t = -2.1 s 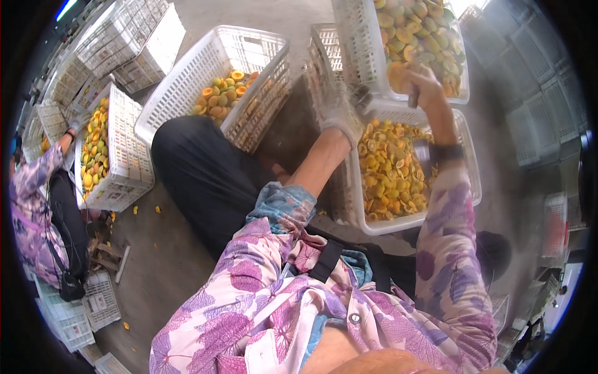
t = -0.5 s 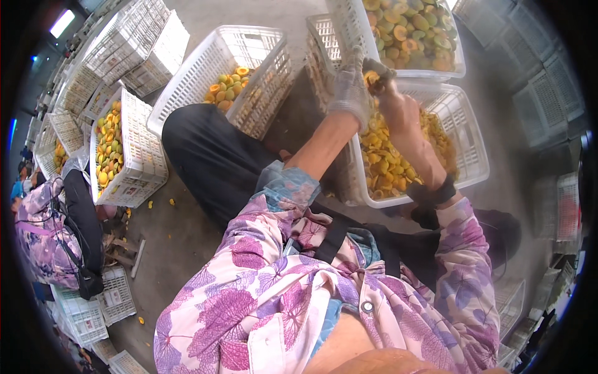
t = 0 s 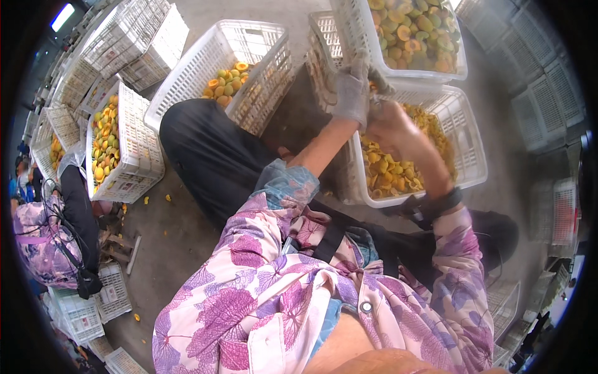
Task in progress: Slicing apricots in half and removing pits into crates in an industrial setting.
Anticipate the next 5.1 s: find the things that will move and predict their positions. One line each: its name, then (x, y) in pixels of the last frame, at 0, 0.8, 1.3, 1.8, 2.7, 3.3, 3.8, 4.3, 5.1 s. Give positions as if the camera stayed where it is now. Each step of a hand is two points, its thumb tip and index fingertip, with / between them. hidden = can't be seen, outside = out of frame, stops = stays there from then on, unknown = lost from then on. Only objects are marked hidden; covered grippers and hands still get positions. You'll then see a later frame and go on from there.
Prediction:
small pitting knife: (376, 101) hidden hidden (374, 65) (379, 101) (399, 89) (411, 81) (364, 65) (364, 71)
apricot half: hidden hidden (354, 71) (357, 62) (377, 85) (234, 59) hidden hidden hidden
apricot half: hidden hidden hidden hidden hidden hidden (397, 54) (345, 53) (352, 62)
left hand: (365, 49)/(380, 78) (324, 60)/(339, 59) (346, 67)/(356, 61) (337, 39)/(360, 50) (376, 49)/(389, 77) (263, 48)/(278, 43) (353, 56)/(363, 57) (327, 36)/(348, 40) (333, 39)/(353, 48)
right hand: (376, 123)/(375, 116) (440, 61)/(440, 59) (364, 78)/(364, 68) (380, 95)/(378, 64) (378, 123)/(378, 109) (451, 74)/(452, 73) (407, 57)/(410, 65) (367, 79)/(372, 69) (362, 84)/(365, 72)

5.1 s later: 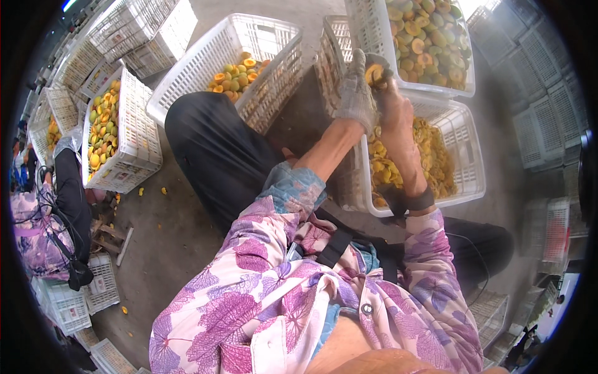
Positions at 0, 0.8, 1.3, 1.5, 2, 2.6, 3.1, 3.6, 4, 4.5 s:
small pitting knife: (382, 82) (428, 78) (450, 77) (458, 77) (403, 87) (395, 92) (392, 108) (403, 119) (411, 128) hidden
apricot half: (374, 74) (339, 49) hidden hidden hidden hidden hidden hidden hidden hidden
apricot half: hidden hidden hidden (449, 77) (384, 71) (388, 78) (393, 90) (391, 102) (422, 121) (313, 59)
left hand: (358, 48)/(377, 59) (321, 51)/(344, 49) (339, 63)/(353, 65) (370, 75)/(382, 79) (364, 49)/(386, 51) (384, 57)/(391, 64) (401, 61)/(401, 86) (389, 91)/(393, 78) (437, 90)/(432, 114) (279, 53)/(302, 50)
right hand: (379, 96)/(383, 84) (444, 149)/(444, 146) (449, 74)/(451, 69) (440, 81)/(441, 74) (404, 95)/(412, 84) (389, 102)/(389, 88) (388, 124)/(391, 114) (390, 139)/(390, 133) (403, 151)/(404, 140) (422, 179)/(425, 178)

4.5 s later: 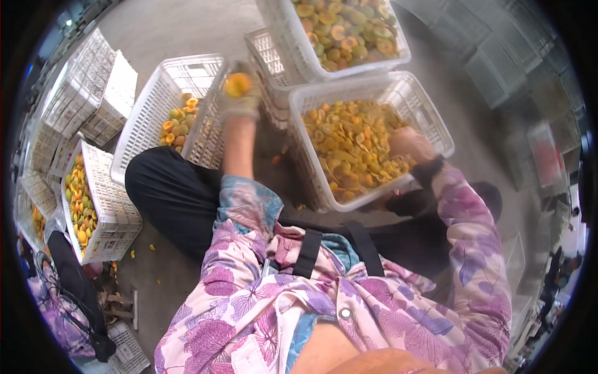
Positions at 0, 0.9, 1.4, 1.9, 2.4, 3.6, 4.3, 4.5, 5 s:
small pitting knife: hidden hidden hidden hidden (307, 80) hidden (290, 83) hidden hidden
apricot half: hidden hidden hidden (311, 92) (280, 68) (253, 68) (278, 70) (283, 66) (275, 69)
left hand: (204, 91)/(224, 80) (288, 87)/(292, 89) (293, 82)/(306, 83) (284, 100)/(303, 98) (250, 57)/(277, 50) (263, 69)/(247, 60) (260, 65)/(260, 63) (266, 70)/(256, 70) (258, 64)/(277, 66)
right hand: (375, 161)/(379, 159) (351, 52)/(353, 43) (358, 40)/(358, 37) (314, 80)/(312, 67) (307, 91)/(311, 72) (291, 96)/(288, 86) (295, 90)/(294, 78) (295, 82)/(298, 74) (288, 81)/(286, 75)

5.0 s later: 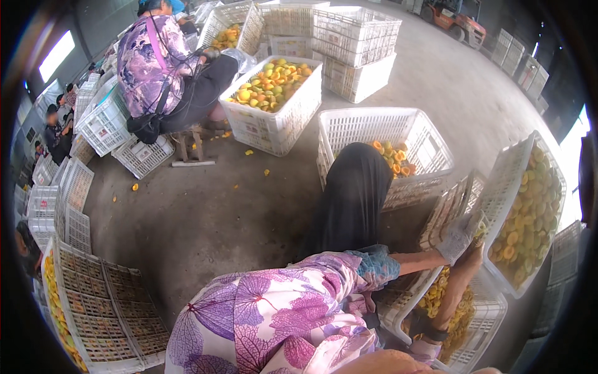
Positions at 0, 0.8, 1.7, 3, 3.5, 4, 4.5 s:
apricot half: (479, 230) (475, 245) hidden hidden (461, 266) hidden hidden
left hand: (479, 218)/(480, 228) (483, 216)/(483, 240) (486, 239)/(477, 255) (490, 248)/(476, 261) (472, 253)/(471, 261) (422, 162)/(435, 169) (464, 215)/(467, 224)
right hand: (471, 240)/(473, 234) (464, 258)/(468, 251) (453, 277)/(455, 273) (454, 274)/(460, 268) (447, 296)/(448, 296) (508, 264)/(511, 265) (519, 234)/(518, 236)

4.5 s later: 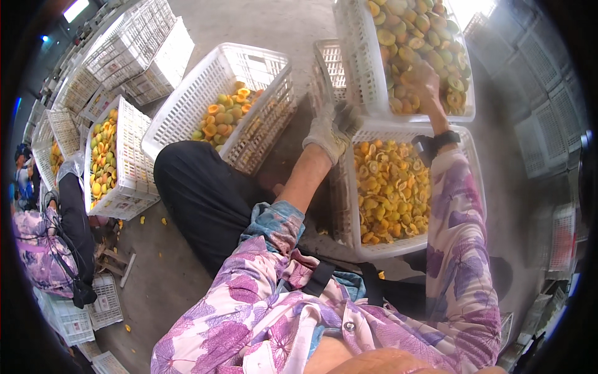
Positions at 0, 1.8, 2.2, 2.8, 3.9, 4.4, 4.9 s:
small pitting knife: hidden (364, 146) hidden hidden (373, 120) (368, 132) hidden
apricot half: hidden (359, 129) (380, 147) hidden hidden hidden hidden
apricot half: hidden hidden hidden hidden (363, 110) (362, 122) (389, 154)
left hand: (330, 100)/(342, 104) (346, 89)/(366, 119) (364, 114)/(379, 118) (325, 103)/(337, 103) (345, 88)/(363, 90) (345, 95)/(367, 108) (384, 136)/(381, 138)
right hand: (416, 64)/(416, 67) (360, 155)/(365, 150) (413, 201)/(414, 196) (408, 92)/(410, 86) (370, 129)/(379, 122) (365, 145)/(374, 134) (387, 192)/(384, 178)

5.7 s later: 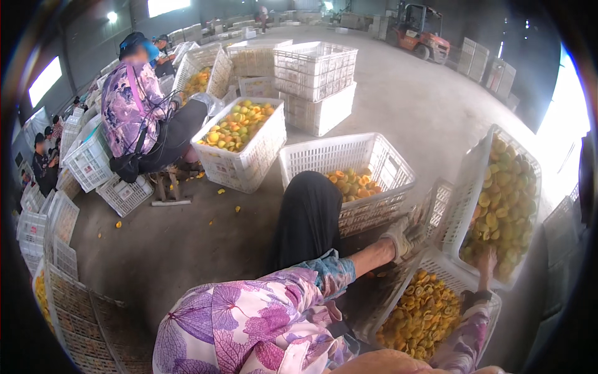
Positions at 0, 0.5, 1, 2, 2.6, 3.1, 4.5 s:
small pitting knife: hidden hidden hidden hidden (430, 259) (433, 271) hidden
apricot half: hidden (482, 233) (450, 226) (436, 231) hidden hidden hidden
left hand: (412, 218)/(418, 220) (430, 233)/(437, 236) (424, 205)/(437, 212) (436, 211)/(443, 221) (447, 228)/(437, 245) (452, 236)/(444, 260) (417, 235)/(423, 237)
right hand: (481, 253)/(485, 246) (476, 241)/(481, 236) (438, 242)/(452, 228) (441, 241)/(432, 236) (420, 267)/(422, 266) (426, 283)/(428, 280) (482, 258)/(488, 251)

